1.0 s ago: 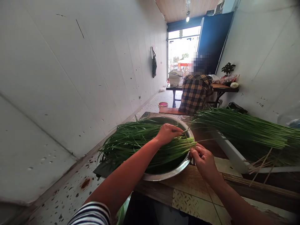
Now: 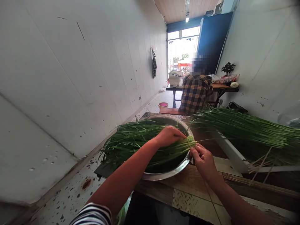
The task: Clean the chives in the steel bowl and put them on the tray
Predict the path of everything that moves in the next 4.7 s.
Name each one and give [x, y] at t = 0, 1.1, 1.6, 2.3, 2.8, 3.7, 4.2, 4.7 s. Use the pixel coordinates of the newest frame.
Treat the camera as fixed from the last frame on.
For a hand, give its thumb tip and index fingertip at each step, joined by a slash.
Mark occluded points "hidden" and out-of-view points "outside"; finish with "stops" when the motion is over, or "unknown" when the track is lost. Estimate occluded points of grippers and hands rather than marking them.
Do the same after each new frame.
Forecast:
left hand: [182, 138]/[186, 138] [181, 134]/[182, 135] [182, 134]/[183, 134] [182, 134]/[183, 134] [182, 134]/[182, 134] [176, 134]/[180, 134] [172, 135]/[173, 136] [181, 134]/[183, 134]

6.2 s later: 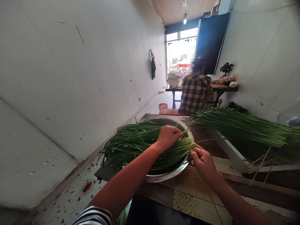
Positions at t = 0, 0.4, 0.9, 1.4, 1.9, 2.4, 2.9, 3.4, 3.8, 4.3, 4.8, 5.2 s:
left hand: [182, 134]/[183, 136] [183, 136]/[185, 137] [176, 134]/[179, 135] [172, 141]/[173, 141] [170, 136]/[171, 135] [173, 138]/[171, 137] [171, 136]/[172, 135] [174, 133]/[175, 133] [180, 136]/[181, 136] stops
right hand: [190, 149]/[195, 160] [190, 148]/[195, 160] [188, 151]/[190, 162] [187, 153]/[188, 164] [189, 152]/[190, 163] [189, 151]/[193, 163] [189, 151]/[193, 163] [189, 151]/[192, 163] [190, 150]/[195, 162] stops

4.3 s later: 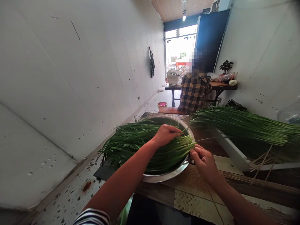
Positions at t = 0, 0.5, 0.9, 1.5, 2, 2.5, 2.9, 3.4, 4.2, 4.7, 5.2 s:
bunch of green chives: [175, 151] [176, 151] [176, 151] [176, 151] [175, 150] [171, 142] [162, 135] [160, 138] [173, 123] [168, 133] [163, 143]
left hand: [180, 135]/[183, 133] [180, 135]/[183, 133] [180, 135]/[183, 133] [181, 135]/[185, 136] [167, 125]/[171, 116] [172, 119]/[175, 119] [169, 113]/[173, 111] [167, 115]/[169, 121] [166, 134]/[163, 137] [157, 142]/[157, 139] [112, 133]/[112, 135]
right hand: [191, 149]/[195, 161] [191, 148]/[195, 161] [191, 149]/[194, 161] [191, 148]/[194, 159] [190, 148]/[193, 160] [190, 140]/[189, 148] [181, 121]/[181, 129] [184, 129]/[180, 135] [195, 101]/[191, 106] unknown

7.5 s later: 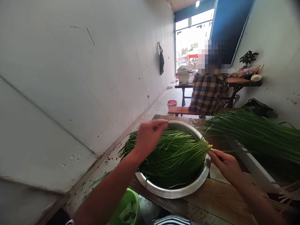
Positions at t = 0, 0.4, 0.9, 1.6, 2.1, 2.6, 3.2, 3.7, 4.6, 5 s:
right hand: [208, 153]/[203, 154] [209, 156]/[202, 156] [211, 154]/[203, 152] [211, 154]/[203, 152] [211, 156]/[203, 153] [211, 156]/[203, 153] [209, 155]/[201, 155] [208, 152]/[201, 157] [198, 143]/[194, 144] [198, 144]/[194, 144]

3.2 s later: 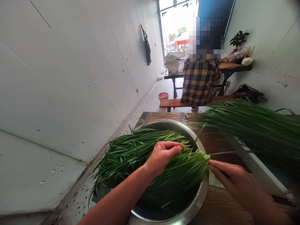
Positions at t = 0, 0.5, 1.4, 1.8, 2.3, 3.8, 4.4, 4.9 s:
bunch of green chives: [181, 174] [180, 171] [177, 164] stops
left hand: [186, 149]/[187, 151] [174, 142]/[175, 141] [175, 132]/[175, 130] [175, 132]/[176, 129] [175, 132]/[176, 130] [179, 138]/[184, 137] [174, 137]/[176, 138] [173, 131]/[175, 129]
right hand: [208, 166]/[198, 165] [207, 164]/[198, 167] [193, 150]/[189, 149] stops

